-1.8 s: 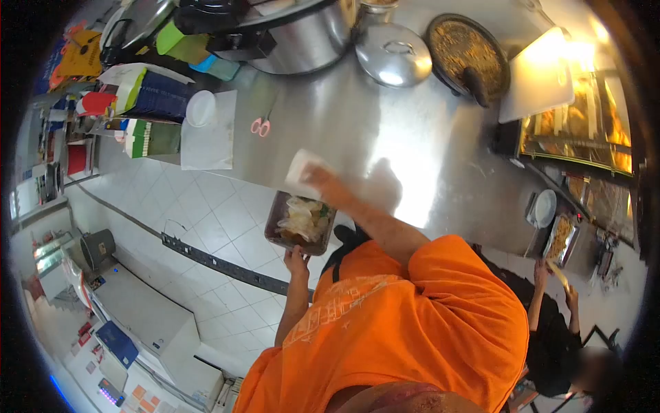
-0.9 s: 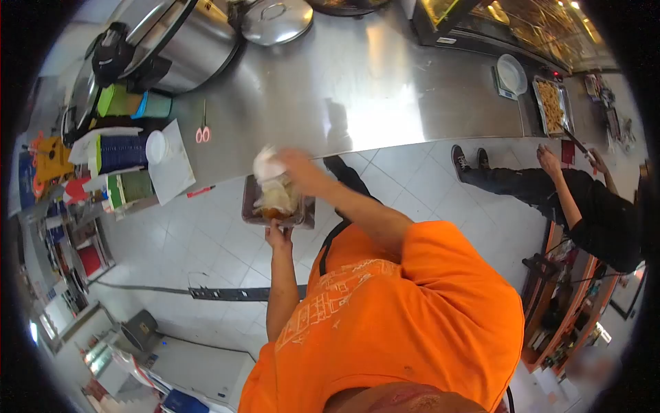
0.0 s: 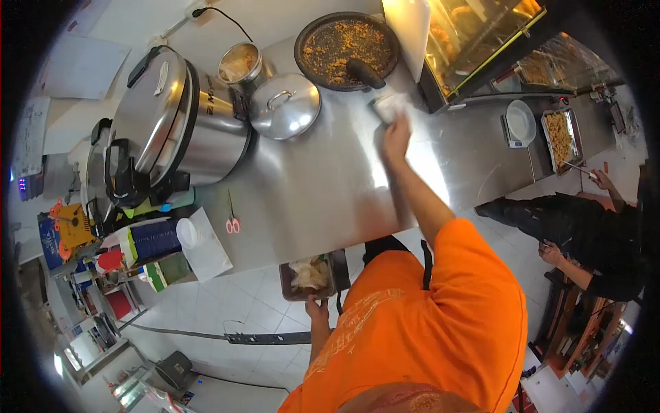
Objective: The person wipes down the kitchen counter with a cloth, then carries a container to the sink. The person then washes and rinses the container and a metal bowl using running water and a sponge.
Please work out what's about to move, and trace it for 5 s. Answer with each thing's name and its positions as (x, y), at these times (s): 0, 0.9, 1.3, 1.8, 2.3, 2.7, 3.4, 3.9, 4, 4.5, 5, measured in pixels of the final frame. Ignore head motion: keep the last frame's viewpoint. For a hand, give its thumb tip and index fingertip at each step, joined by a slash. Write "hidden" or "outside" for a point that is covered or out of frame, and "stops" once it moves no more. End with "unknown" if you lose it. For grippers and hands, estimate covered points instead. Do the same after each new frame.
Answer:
white wiping cloth: (390, 106) (415, 92) (433, 116) (346, 188) (403, 76) (304, 144) (252, 162) (268, 165) (278, 163) (280, 221) (305, 225)
gray plastic bin of scraps: (311, 276) (317, 274) (318, 276) (319, 272) (312, 279) (303, 280) (286, 290) (275, 295) (270, 296) (247, 304) (244, 309)
left hand: (314, 296)/(311, 292) (321, 295)/(315, 291) (322, 303)/(316, 299) (321, 292)/(315, 289) (314, 302)/(309, 297) (310, 301)/(305, 299) (299, 315)/(297, 314) (286, 320)/(286, 320) (281, 321)/(281, 319) (255, 321)/(257, 320) (252, 326)/(254, 324)
right hand: (393, 125)/(395, 109) (412, 105)/(418, 102) (434, 131)/(434, 124) (357, 201)/(349, 190) (408, 91)/(408, 81) (316, 153)/(306, 145) (267, 170)/(254, 165) (279, 177)/(269, 168) (290, 173)/(278, 163) (283, 228)/(285, 216) (303, 234)/(300, 221)

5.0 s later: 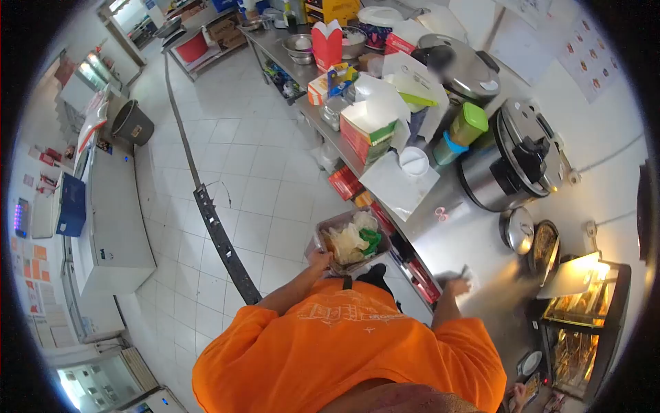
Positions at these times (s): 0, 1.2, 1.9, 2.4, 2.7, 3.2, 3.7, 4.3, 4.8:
white wiping cloth: (466, 277) (461, 360) (474, 315) (519, 359) (511, 301) (533, 305) (444, 319) outside outside
gray plastic bin of scraps: (351, 240) (389, 286) (427, 311) (429, 317) (433, 319) (427, 313) (423, 320) (380, 360) (378, 403)
left hand: (333, 254)/(329, 254) (366, 287)/(367, 280) (413, 323)/(412, 312) (416, 326)/(415, 319) (420, 329)/(418, 322) (413, 326)/(412, 318) (406, 328)/(403, 322) (370, 354)/(370, 347) (368, 405)/(366, 398)
right hand: (457, 277)/(466, 271) (456, 364)/(460, 361) (465, 325)/(470, 316) (513, 357)/(520, 356) (503, 310)/(509, 302) (524, 312)/(532, 305) (443, 326)/(443, 320) outside outside

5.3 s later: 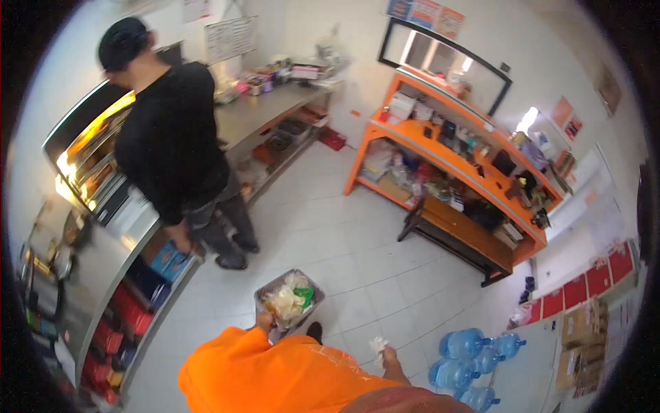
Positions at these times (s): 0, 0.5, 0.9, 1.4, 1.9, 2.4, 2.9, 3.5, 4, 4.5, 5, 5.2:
white wiping cloth: (378, 345) (404, 277) (418, 229) (319, 133) (302, 92) (272, 113) (255, 106) (237, 99) (194, 119) (260, 109) (287, 90) (287, 83)
gray plastic bin of scraps: (289, 299) (319, 255) (301, 207) (277, 173) (271, 146) (275, 137) (273, 140) (270, 144) (271, 153) (273, 152) (279, 142) (287, 137)
left hand: (275, 309)/(274, 311) (303, 259)/(298, 261) (300, 217)/(294, 222) (280, 181)/(275, 188) (276, 150)/(274, 155) (283, 137)/(281, 142) (283, 140)/(281, 143) (281, 143)/(279, 147) (277, 150)/(276, 155) (275, 149)/(273, 154) (282, 143)/(279, 147) (290, 140)/(287, 142)
right hand: (383, 342)/(380, 343) (401, 313)/(400, 313) (409, 220)/(406, 222) (322, 132)/(318, 131) (303, 95)/(303, 91) (275, 112)/(272, 112) (259, 109)/(255, 108) (236, 105)/(235, 101) (200, 120)/(195, 121) (260, 109)/(259, 110) (291, 91)/(287, 89) (291, 85)/(287, 82)

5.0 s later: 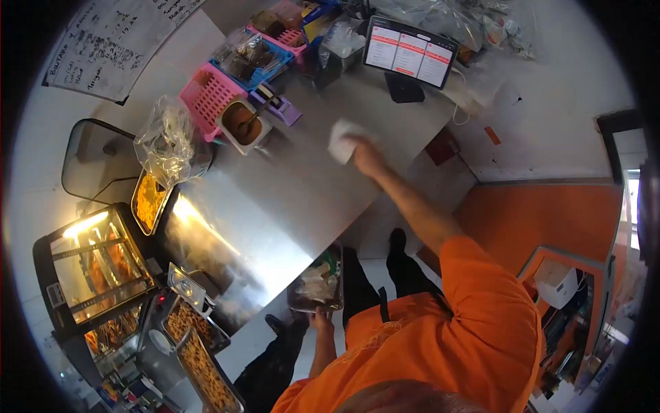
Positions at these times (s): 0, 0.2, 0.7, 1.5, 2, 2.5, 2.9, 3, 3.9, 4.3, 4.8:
white wiping cloth: (344, 140) (357, 115) (377, 98) (421, 122) (415, 205) (411, 197) (391, 223) (388, 227) (380, 220) (421, 186) (479, 187)
gray plastic bin of scraps: (318, 282) (350, 266) (373, 224) (409, 192) (423, 197) (409, 209) (403, 205) (397, 204) (392, 204) (426, 175) (485, 175)
left hand: (319, 306)/(315, 303) (335, 296)/(330, 294) (356, 269)/(350, 268) (366, 245)/(357, 243) (380, 254)/(376, 253) (388, 252)/(385, 252) (383, 251)/(382, 248) (378, 248)/(379, 246) (366, 244)/(357, 243) (398, 209)/(392, 213) (447, 229)/(443, 224)
right hand: (357, 147)/(344, 137) (358, 126)/(344, 114) (377, 118)/(366, 112) (389, 167)/(380, 159) (396, 238)/(386, 232) (408, 214)/(400, 206) (389, 254)/(388, 252) (391, 237)/(391, 234) (442, 98)/(452, 86) (417, 284)/(426, 273) (417, 272)/(427, 266)

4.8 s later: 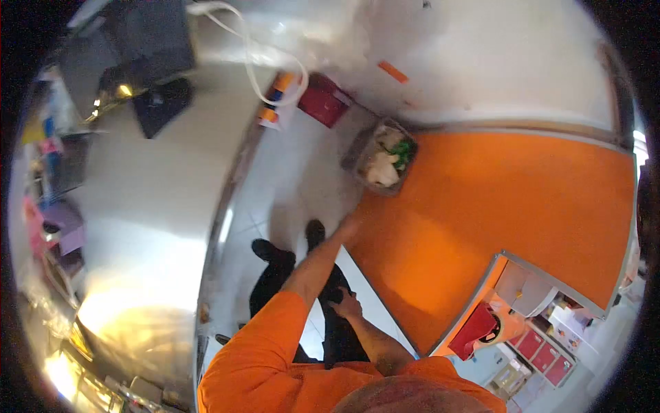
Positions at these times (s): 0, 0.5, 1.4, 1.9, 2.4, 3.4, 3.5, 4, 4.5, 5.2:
orange sauce packet: hidden hidden hidden hidden (35, 254) (63, 258) stops
left hand: (362, 221)/(355, 212) (126, 268)/(127, 261) (100, 194)/(90, 208) (92, 200)/(85, 212) (90, 210)/(87, 220) (90, 201)/(85, 214) stops
right hand: (328, 304)/(342, 287) (222, 228)/(221, 223) unknown

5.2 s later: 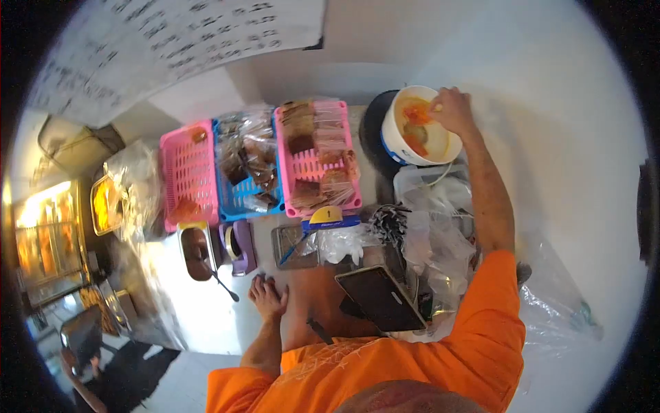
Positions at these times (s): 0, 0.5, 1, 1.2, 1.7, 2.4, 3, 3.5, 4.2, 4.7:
orange sauce packet: (417, 112) (333, 95) (208, 187) (180, 215) (192, 204) (192, 204) (192, 204) hidden hidden hidden
orange sauce packet: (416, 144) (416, 144) (416, 144) (416, 144) (416, 144) (420, 141) (272, 159) (189, 206) (193, 210) (194, 210)
right hand: (433, 112)/(437, 109) (305, 101)/(312, 92) (171, 218)/(176, 215) (156, 248)/(156, 230) (448, 135)/(448, 126) (439, 142)/(439, 138) (294, 153)/(301, 142) (192, 198)/(193, 196) (193, 206)/(193, 209) (180, 214)/(177, 214)

